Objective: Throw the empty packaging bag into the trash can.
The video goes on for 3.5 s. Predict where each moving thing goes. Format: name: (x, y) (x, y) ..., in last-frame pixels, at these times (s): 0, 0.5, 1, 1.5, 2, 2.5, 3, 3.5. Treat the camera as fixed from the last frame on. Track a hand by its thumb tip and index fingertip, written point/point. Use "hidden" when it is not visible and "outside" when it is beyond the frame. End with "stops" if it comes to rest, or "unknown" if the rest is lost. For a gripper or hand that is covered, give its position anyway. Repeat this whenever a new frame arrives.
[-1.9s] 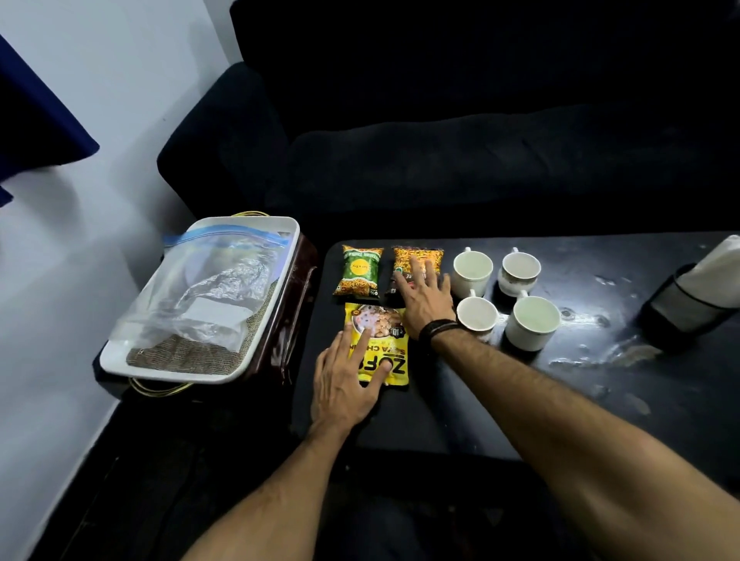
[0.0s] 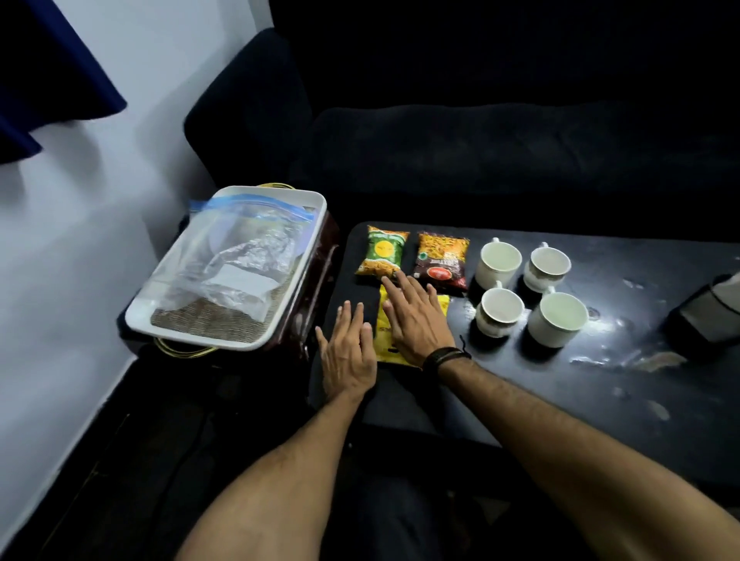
clear zip bag with blue seal: (235, 257) (236, 246) (272, 181) (484, 194) (715, 223) outside outside outside
right hand: (387, 303)/(387, 276) (224, 316)/(228, 251) (363, 202)/(330, 183) (486, 218)/(475, 216) outside/(715, 187) outside outside outside

